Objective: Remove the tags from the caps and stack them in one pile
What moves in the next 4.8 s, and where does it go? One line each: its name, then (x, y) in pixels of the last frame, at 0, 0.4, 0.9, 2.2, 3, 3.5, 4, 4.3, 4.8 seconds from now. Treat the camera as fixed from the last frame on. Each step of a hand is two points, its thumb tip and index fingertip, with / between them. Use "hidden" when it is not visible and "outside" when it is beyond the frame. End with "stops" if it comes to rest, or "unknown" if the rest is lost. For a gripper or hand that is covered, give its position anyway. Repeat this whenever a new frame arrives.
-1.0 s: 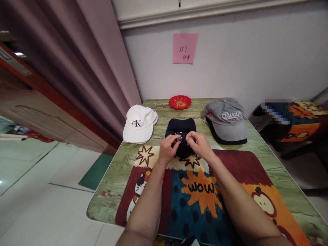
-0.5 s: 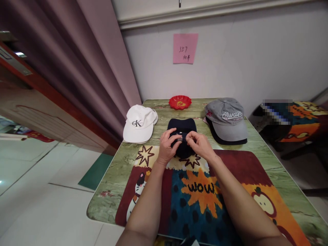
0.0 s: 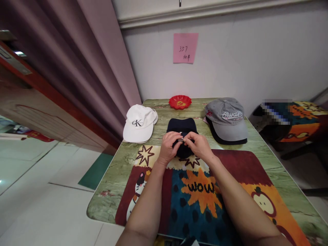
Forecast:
left hand: (181, 142)/(183, 138) (182, 142)/(183, 139) (179, 140)/(178, 139) (177, 142)/(176, 142) (178, 142)/(177, 143) (177, 141)/(177, 142) (166, 144)/(174, 135) (166, 143)/(171, 139) (167, 135)/(165, 131)
right hand: (184, 139)/(185, 142) (181, 141)/(181, 140) (181, 141)/(183, 141) (188, 145)/(188, 143) (187, 142)/(188, 142) (189, 138)/(188, 140) (208, 140)/(195, 130) (206, 140)/(194, 134) (204, 130)/(198, 126)

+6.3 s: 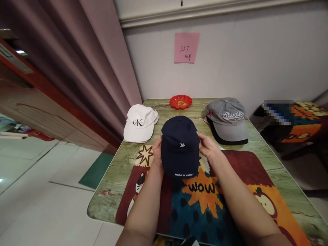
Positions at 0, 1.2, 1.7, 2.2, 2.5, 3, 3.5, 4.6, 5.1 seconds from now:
navy baseball cap: (180, 146) (183, 119) (231, 112) (229, 112) stops
left hand: (161, 135)/(174, 134) (164, 131)/(173, 129) (167, 132)/(172, 132) (167, 133)/(169, 133) (149, 133)/(147, 133) (145, 136)/(126, 139) (140, 138)/(128, 141) (137, 136)/(131, 139) (132, 134)/(130, 133)
right hand: (193, 132)/(193, 133) (204, 126)/(205, 122) (249, 126)/(251, 126) (238, 128)/(249, 126) (231, 129)/(243, 121) (230, 128)/(238, 123) (227, 127)/(233, 122) (225, 126)/(228, 122) (225, 126)/(226, 124)

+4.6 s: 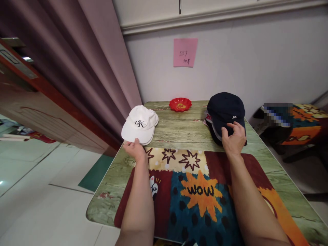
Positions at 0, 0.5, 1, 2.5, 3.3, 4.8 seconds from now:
white CK baseball cap: (139, 124) (138, 122) (151, 111) (183, 137) (187, 138) (188, 141)
left hand: (137, 139)/(131, 141) (132, 137)/(130, 136) (147, 134)/(143, 129) (155, 135)/(160, 132) (174, 140)/(173, 137) (179, 143)/(178, 141)
right hand: (223, 128)/(227, 125) (223, 128)/(225, 126) (210, 128)/(210, 126) (209, 124)/(205, 128) (198, 140)/(196, 137) (189, 142)/(186, 138)

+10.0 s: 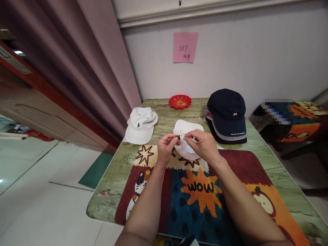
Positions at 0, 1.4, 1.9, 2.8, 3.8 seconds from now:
right hand: (186, 138)/(185, 139) (194, 131)/(190, 136) (188, 139)/(186, 139) (182, 141)/(185, 140) (185, 141)/(185, 140)

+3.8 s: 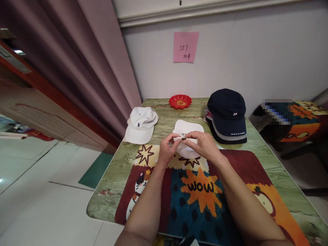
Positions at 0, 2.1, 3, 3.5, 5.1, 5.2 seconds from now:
white CK baseball cap: (188, 137) (182, 145) (184, 150) (193, 137) (233, 107) (232, 108)
left hand: (180, 139)/(180, 137) (165, 134)/(172, 130) (151, 139)/(172, 132) (174, 138)/(181, 137) (174, 138)/(175, 137) (174, 138)/(175, 137)
right hand: (185, 140)/(185, 140) (195, 130)/(188, 130) (201, 128)/(183, 130) (210, 126)/(196, 122) (239, 127)/(242, 129) (238, 127)/(242, 129)

